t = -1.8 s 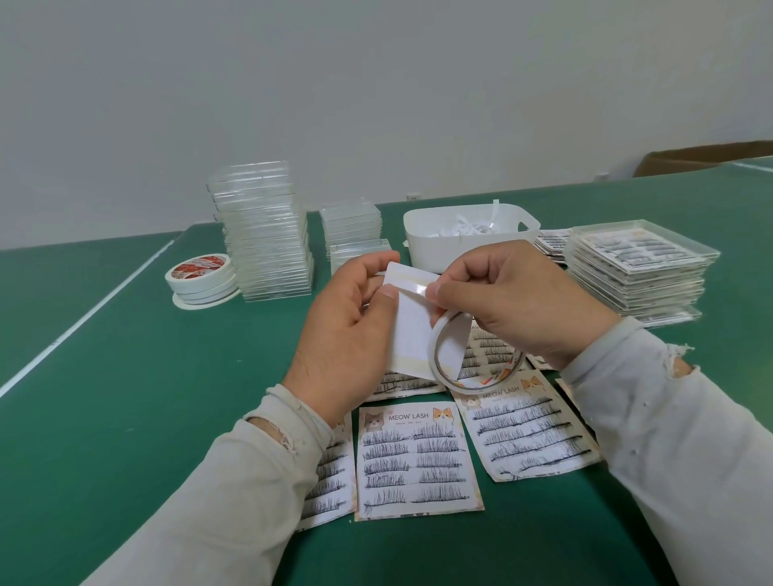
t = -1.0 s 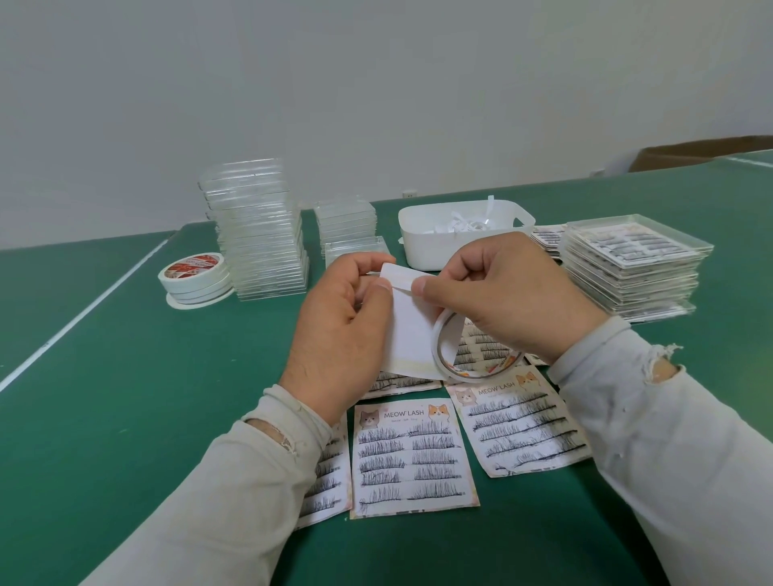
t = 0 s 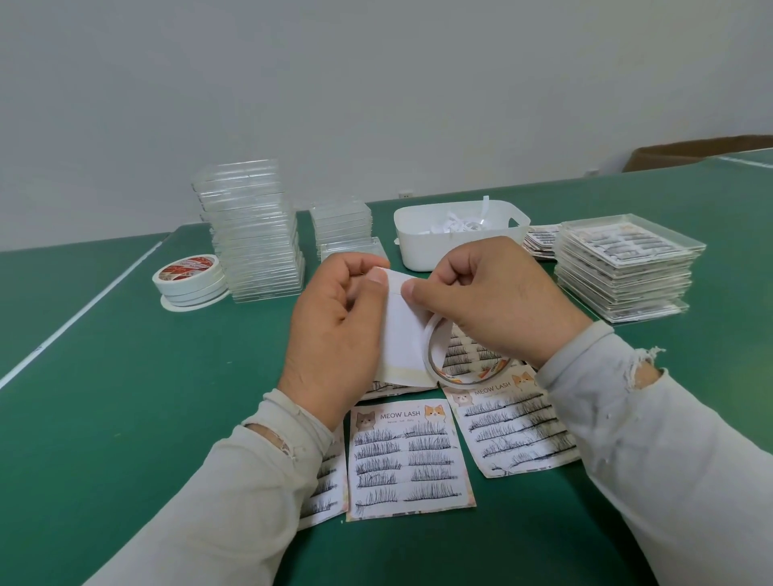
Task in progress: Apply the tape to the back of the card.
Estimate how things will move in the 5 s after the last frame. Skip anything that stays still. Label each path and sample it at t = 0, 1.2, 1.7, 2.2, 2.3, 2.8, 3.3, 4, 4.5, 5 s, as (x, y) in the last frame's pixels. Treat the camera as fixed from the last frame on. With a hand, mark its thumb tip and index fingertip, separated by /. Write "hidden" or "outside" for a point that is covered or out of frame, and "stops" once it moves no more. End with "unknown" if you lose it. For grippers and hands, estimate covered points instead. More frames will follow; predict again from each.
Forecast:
white-backed eyelash card: (406, 326) (389, 305) (393, 321) (385, 326) (383, 328) (374, 300) (378, 325) (410, 282) (402, 268) (402, 268)
thin roll of double-sided tape: (470, 344) (489, 331) (483, 332) (462, 337) (460, 339) (451, 360) (453, 371) (467, 346) (446, 353) (465, 361)
left hand: (381, 268)/(387, 262) (370, 262)/(399, 265) (384, 292)/(384, 272) (404, 293)/(405, 288) (406, 289)/(405, 297) (401, 283)/(395, 297) (381, 272)/(383, 256) (372, 300)/(400, 282) (397, 286)/(410, 289) (395, 283)/(401, 295)
right hand: (409, 282)/(436, 306) (426, 268)/(454, 292) (423, 287)/(441, 297) (410, 294)/(419, 302) (409, 297)/(418, 304) (399, 294)/(407, 311) (400, 322)/(410, 327) (426, 289)/(432, 295) (424, 286)/(410, 302) (418, 300)/(409, 298)

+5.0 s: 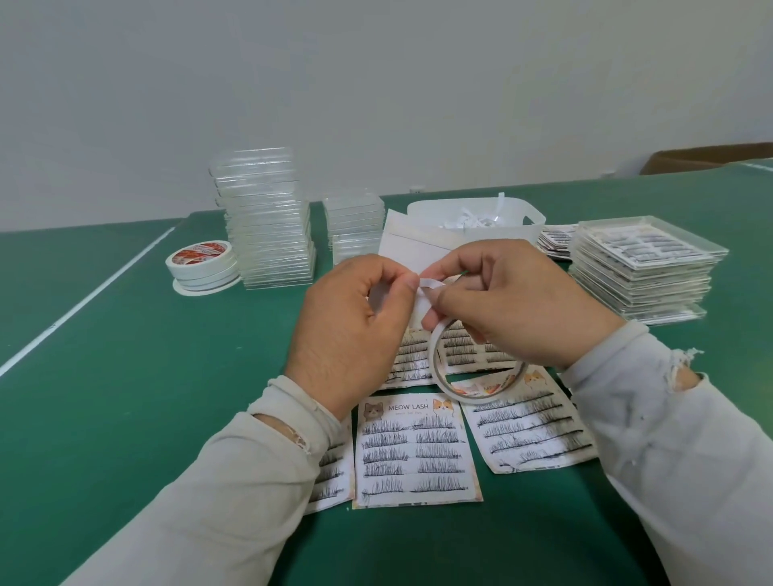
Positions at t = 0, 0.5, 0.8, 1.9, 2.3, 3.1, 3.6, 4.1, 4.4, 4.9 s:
white-backed eyelash card: (418, 260) (400, 261) (406, 255) (429, 261) (434, 263) (432, 242) (411, 232) (418, 236) (422, 245) (420, 232)
thin roll of double-sided tape: (477, 356) (496, 340) (491, 351) (485, 365) (487, 365) (493, 367) (503, 356) (506, 350) (516, 343) (491, 337)
left hand: (410, 274)/(415, 287) (383, 269)/(400, 248) (406, 299)/(404, 241) (429, 309)/(431, 248) (429, 312)/(436, 252) (406, 287)/(429, 242) (396, 274)/(410, 226) (400, 281)/(418, 236) (396, 283)/(423, 239) (379, 263)/(395, 232)
right hand: (431, 293)/(422, 290) (454, 271)/(453, 284) (440, 277)/(450, 300) (418, 298)/(434, 321) (424, 301)/(441, 323) (423, 297)/(432, 313) (428, 284)/(466, 308) (435, 274)/(470, 300) (437, 279)/(472, 300) (440, 274)/(457, 287)

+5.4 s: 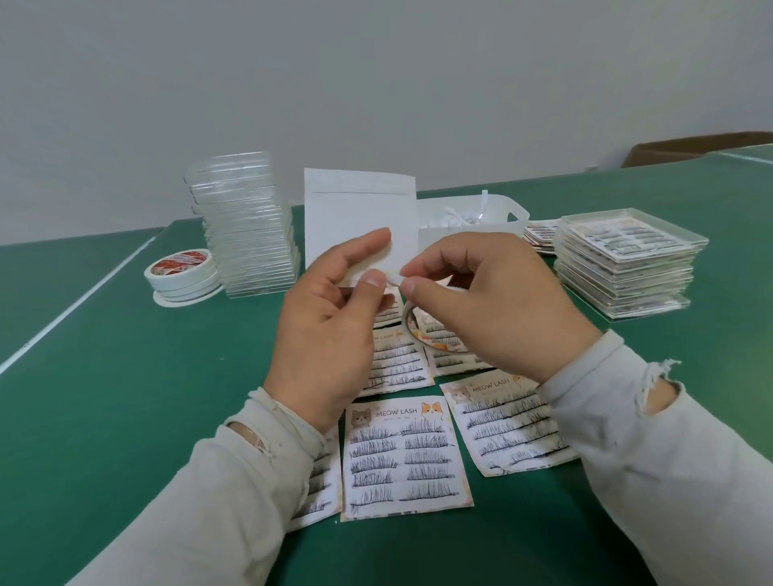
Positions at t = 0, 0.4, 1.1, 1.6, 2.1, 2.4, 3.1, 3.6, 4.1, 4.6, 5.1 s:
white-backed eyelash card: (361, 227) (363, 225) (370, 222) (342, 229) (358, 232) (339, 233) (390, 238) (383, 289) (418, 296) (422, 313) (430, 315)
thin roll of double-sided tape: (447, 319) (466, 324) (458, 354) (440, 307) (418, 302) (453, 330) (455, 372) stops
left hand: (381, 271)/(394, 230) (384, 269)/(392, 227) (401, 279)/(400, 237) (371, 261)/(383, 239) (391, 270)/(401, 257) (346, 266)/(338, 211) (344, 270)/(364, 249) (358, 271)/(356, 265) (369, 282)/(382, 270) (375, 275)/(386, 294) (378, 293)/(398, 286)
right hand: (404, 281)/(404, 282) (407, 274)/(419, 284) (404, 283)/(414, 302) (453, 252)/(430, 243) (440, 263)/(407, 209) (443, 324)/(419, 293) (417, 270)/(430, 289) (421, 289)/(439, 317) (417, 279)/(402, 275) (402, 276)/(403, 275) (410, 283)/(407, 272)

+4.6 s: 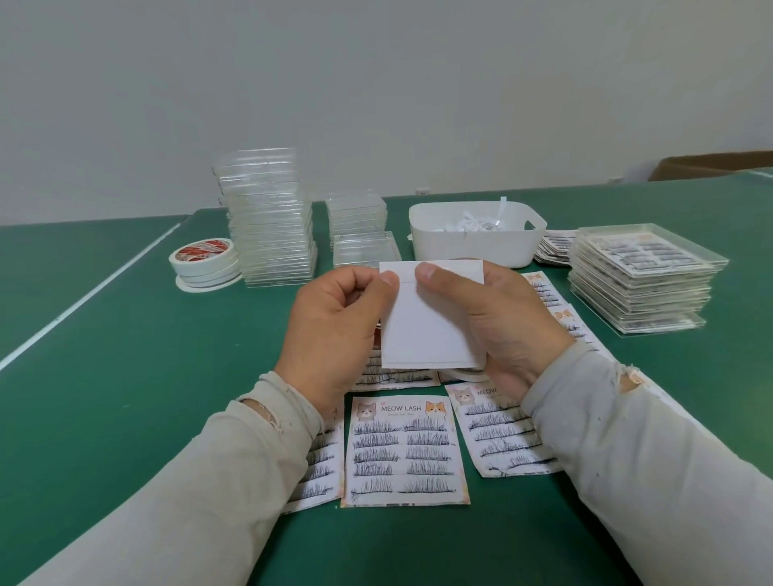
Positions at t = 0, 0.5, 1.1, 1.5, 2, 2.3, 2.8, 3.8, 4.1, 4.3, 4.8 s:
left hand: (389, 275)/(399, 294) (391, 292)/(411, 287) (397, 270)/(400, 298) (394, 280)/(375, 257) (389, 281)/(387, 274) (394, 279)/(393, 269) (384, 278)/(389, 279) (393, 278)/(394, 265) (395, 280)/(394, 268) (399, 285)/(397, 283) (385, 271)/(386, 279)
right hand: (416, 277)/(416, 277) (422, 284)/(421, 274) (417, 285)/(420, 278) (419, 281)/(425, 275) (422, 279)/(427, 272) (423, 277)/(421, 265) (423, 271)/(428, 264) (422, 271)/(428, 262) (423, 274)/(428, 264) (423, 274)/(427, 263) (416, 277)/(419, 267)

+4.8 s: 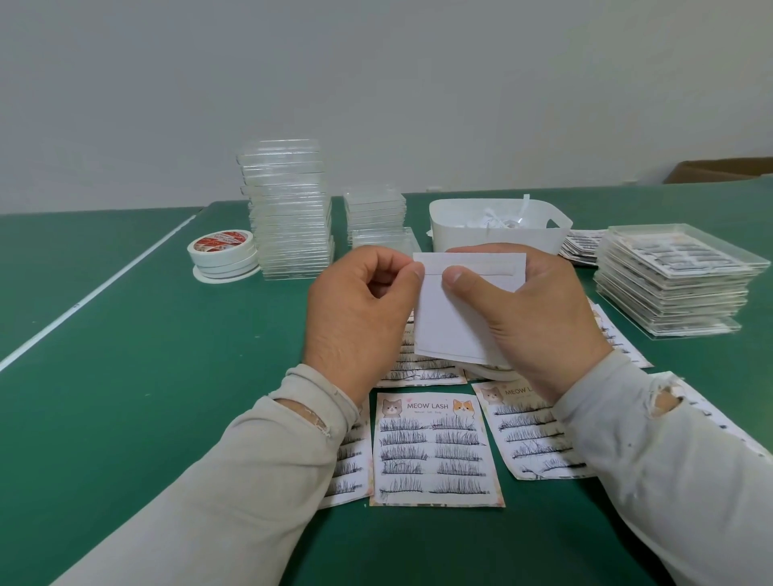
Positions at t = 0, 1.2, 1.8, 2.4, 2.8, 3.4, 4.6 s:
white-backed eyelash card: (469, 308) (410, 280) (381, 259) (415, 257) (438, 261) (450, 249) (455, 243)
left hand: (415, 264)/(416, 272) (388, 281)/(402, 266) (356, 258)/(368, 253) (374, 262)/(390, 260) (392, 262)/(407, 261) (402, 287)/(398, 252) (382, 267)/(389, 255)
right hand: (447, 270)/(451, 260) (522, 200)/(517, 202) (490, 176)/(494, 193) (447, 255)/(476, 299) (443, 253)/(440, 284) (452, 243)/(436, 248) (448, 247)/(438, 244)

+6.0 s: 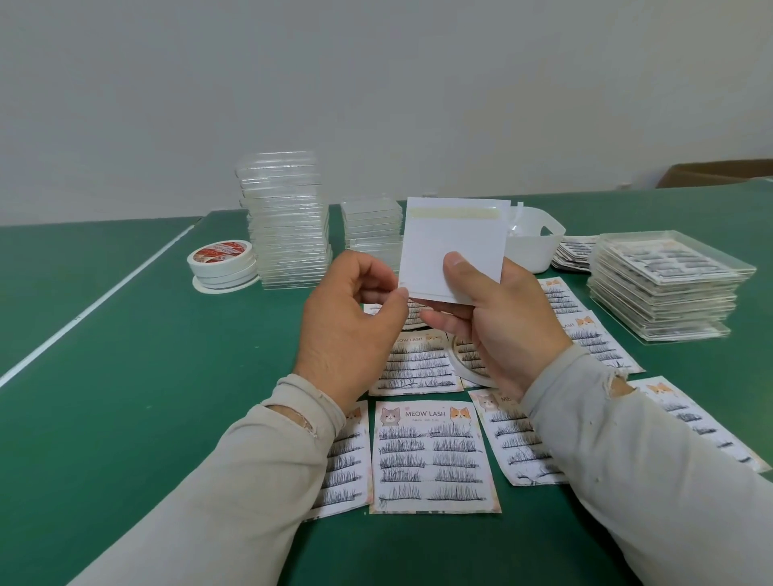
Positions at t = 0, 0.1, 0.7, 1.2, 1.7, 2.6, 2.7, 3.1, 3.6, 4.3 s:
white-backed eyelash card: (453, 251) (446, 252) (457, 251) (455, 250) (444, 253) (436, 250) (432, 252) (451, 251) (438, 257) (432, 277)
white tape backing strip: hidden hidden hidden hidden hidden hidden hidden hidden (421, 298) (445, 271)
left hand: (402, 289)/(392, 281) (398, 288)/(387, 280) (376, 256)/(382, 295) (403, 290)/(408, 283) (402, 298)/(405, 301) (395, 289)/(395, 305) (396, 290)/(397, 301) (375, 265)/(387, 288) (410, 282)/(411, 295) (372, 256)/(385, 285)
right hand: (447, 253)/(436, 250) (441, 256)/(430, 252) (450, 251)/(442, 246) (450, 251)/(441, 249) (439, 258)/(429, 258) (434, 257)/(423, 255) (430, 260)/(420, 255) (444, 254)/(435, 249) (433, 265)/(422, 267) (430, 286)/(415, 282)

